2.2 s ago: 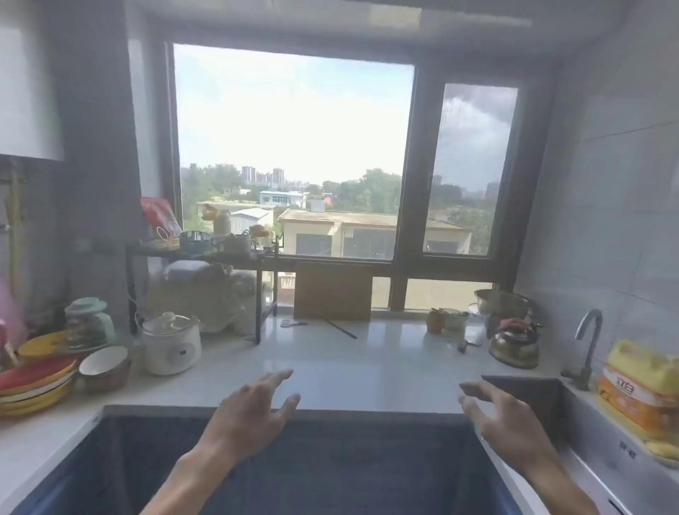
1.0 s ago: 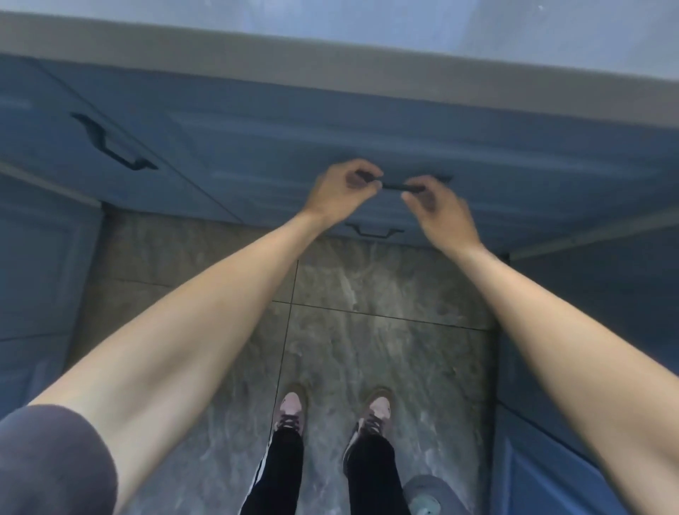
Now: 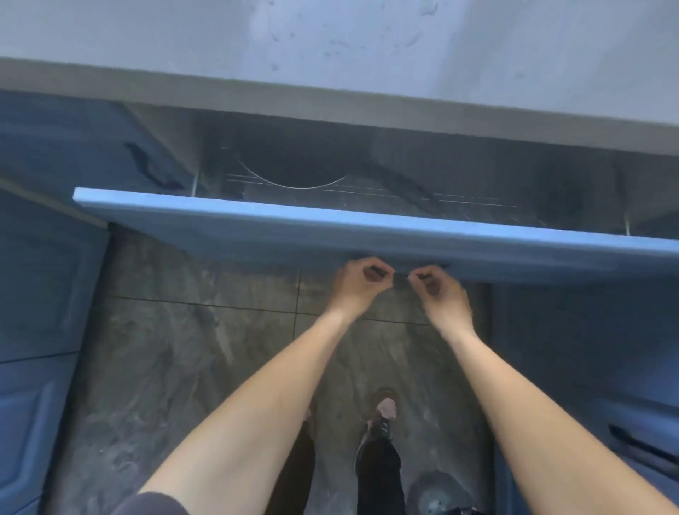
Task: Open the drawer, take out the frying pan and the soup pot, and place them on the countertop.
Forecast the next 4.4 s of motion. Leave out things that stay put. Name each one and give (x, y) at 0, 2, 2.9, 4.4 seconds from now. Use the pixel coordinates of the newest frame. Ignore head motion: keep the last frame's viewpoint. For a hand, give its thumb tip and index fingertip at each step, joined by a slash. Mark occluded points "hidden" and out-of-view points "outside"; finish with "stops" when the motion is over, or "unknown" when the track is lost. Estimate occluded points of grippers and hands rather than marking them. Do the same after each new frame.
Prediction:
blue drawer with wire rack: (398, 246) (398, 325) stops
black frying pan: (297, 154) (297, 154) (292, 228) outside
right hand: (410, 276)/(409, 280) outside (348, 304)/(352, 275) outside

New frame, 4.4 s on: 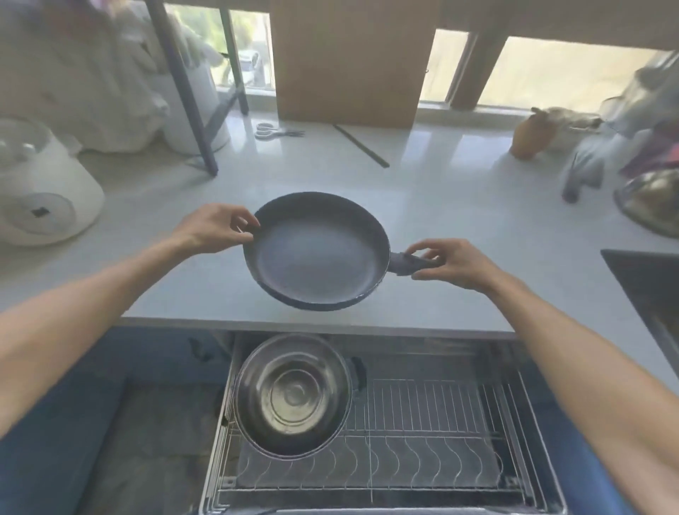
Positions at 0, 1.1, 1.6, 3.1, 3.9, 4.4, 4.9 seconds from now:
steel soup pot with two black handles: (294, 395) (294, 395) (294, 389) (422, 477) (533, 268) stops
left hand: (253, 238)/(262, 229) (253, 380)/(252, 374) (254, 421)/(227, 407) (334, 424)/(347, 403) (468, 244)/(471, 237) (472, 239)/(462, 226) outside
right hand: (413, 277)/(404, 257) (357, 394)/(350, 382) (352, 381)/(346, 371) (563, 514)/(557, 495) (658, 316)/(647, 299) (651, 316)/(659, 301) unknown

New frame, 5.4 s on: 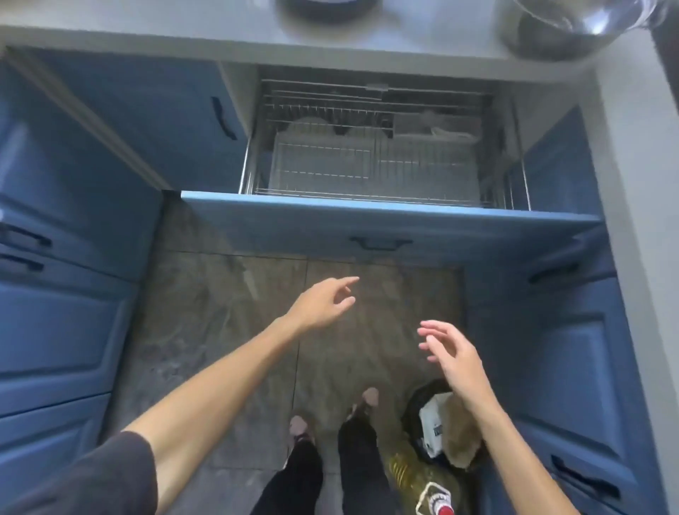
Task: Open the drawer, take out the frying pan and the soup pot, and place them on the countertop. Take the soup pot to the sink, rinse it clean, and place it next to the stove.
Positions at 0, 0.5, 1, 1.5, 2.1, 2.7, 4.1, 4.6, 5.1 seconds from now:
blue drawer with wire rack: (380, 212) (380, 210) (375, 203) (378, 175) (378, 144) (379, 140) (532, 28) (532, 28) hidden
steel soup pot with two black handles: (573, 21) (573, 21) (573, 21) (573, 21) (573, 21) (573, 21) (573, 21) (573, 21) (533, 32)
left hand: (353, 298)/(357, 278) (373, 249)/(371, 234) (374, 237)/(370, 235) (374, 192)/(371, 195) (376, 127)/(374, 131) (379, 126)/(373, 128) outside outside outside
right hand: (427, 344)/(418, 333) (392, 253)/(388, 245) (393, 235)/(392, 235) (395, 193)/(390, 194) (392, 127)/(390, 131) (388, 121)/(389, 130) outside outside outside

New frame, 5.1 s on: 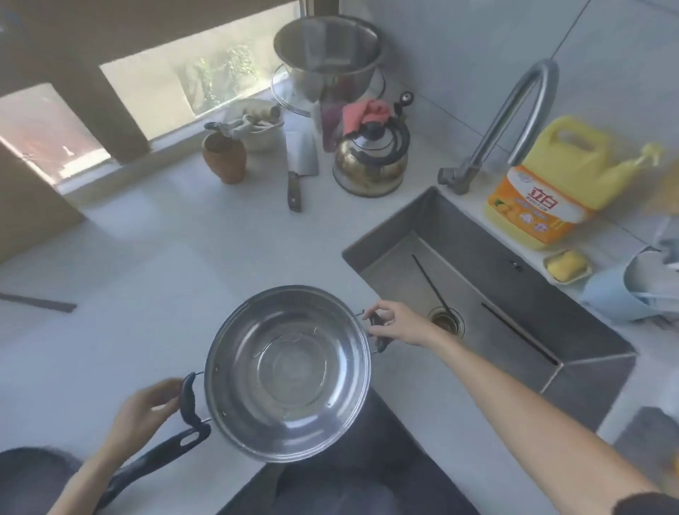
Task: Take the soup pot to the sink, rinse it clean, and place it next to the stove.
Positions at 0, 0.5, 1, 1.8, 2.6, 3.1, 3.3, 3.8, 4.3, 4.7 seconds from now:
steel soup pot with two black handles: (289, 373) (351, 313) (446, 310) (427, 317) (425, 317) (433, 315) (431, 310) (455, 279) (426, 296) (459, 282)
left hand: (176, 398)/(187, 390) (276, 271)/(287, 265) (403, 257)/(414, 259) (458, 190)/(450, 174) (441, 192)/(440, 183) (401, 266)/(410, 267) (402, 253)/(406, 256) (389, 269)/(395, 265) (385, 241)/(398, 239) (392, 270)/(394, 268)
right hand: (369, 335)/(366, 326) (451, 309)/(449, 302) (513, 340)/(516, 330) (483, 339)/(488, 329) (483, 344)/(488, 334) (483, 349)/(486, 337) (490, 326)/(481, 328) (528, 274)/(530, 267) (490, 305)/(484, 307) (536, 270)/(534, 260)

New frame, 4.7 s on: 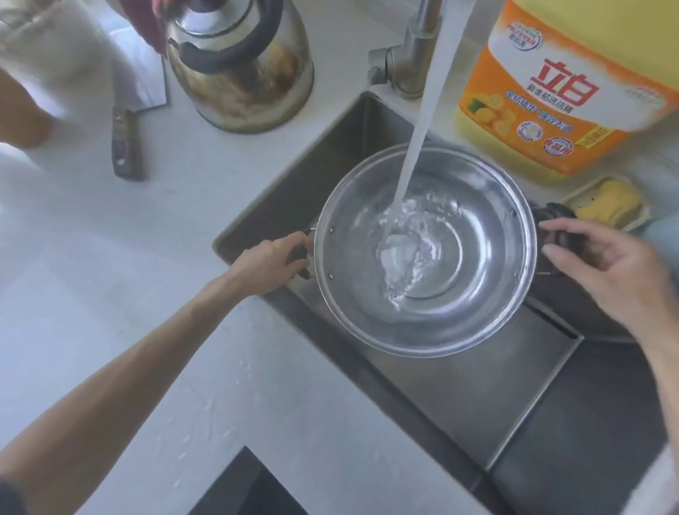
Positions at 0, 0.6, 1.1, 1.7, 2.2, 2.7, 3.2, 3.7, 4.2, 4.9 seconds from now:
steel soup pot with two black handles: (424, 251) (393, 273) (407, 234) (400, 271) (386, 249) (412, 269) (416, 215) (432, 252) (411, 247) (383, 237)
left hand: (306, 256)/(312, 251) (285, 221)/(296, 216) (286, 229)/(297, 221) (286, 260)/(295, 261) (272, 231)/(284, 229) (302, 247)/(294, 224) (307, 220)/(288, 216) (311, 228)/(327, 216) (306, 190)/(316, 184) (267, 232)/(274, 231)
right hand: (549, 248)/(544, 226) (492, 297)/(487, 287) (528, 255)/(534, 244) (514, 261)/(508, 243) (486, 296)/(488, 286) (531, 274)/(544, 234) (516, 267)/(530, 251) (543, 291)/(554, 283) (506, 318)/(496, 291) (495, 227)/(480, 219)

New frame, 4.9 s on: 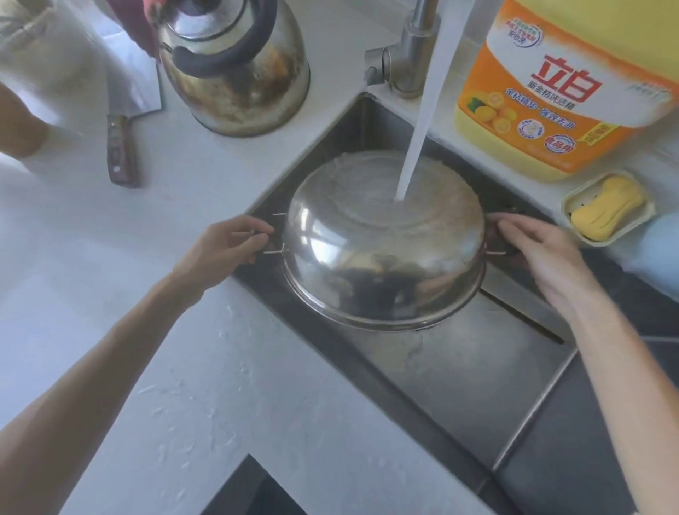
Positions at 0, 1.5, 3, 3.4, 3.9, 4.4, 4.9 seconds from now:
steel soup pot with two black handles: (384, 239) (399, 208) (390, 242) (408, 229) (404, 265) (401, 280) (399, 290)
left hand: (266, 237)/(274, 236) (270, 208)/(289, 201) (289, 170)/(309, 166) (289, 235)/(267, 218) (282, 238)/(302, 229) (309, 249)/(326, 235) (316, 260)/(326, 243)
right hand: (498, 226)/(482, 219) (506, 251)/(515, 247) (471, 290)/(471, 285) (522, 234)/(547, 189) (524, 297)/(511, 280) (490, 318)/(475, 307) (482, 327)/(467, 309)

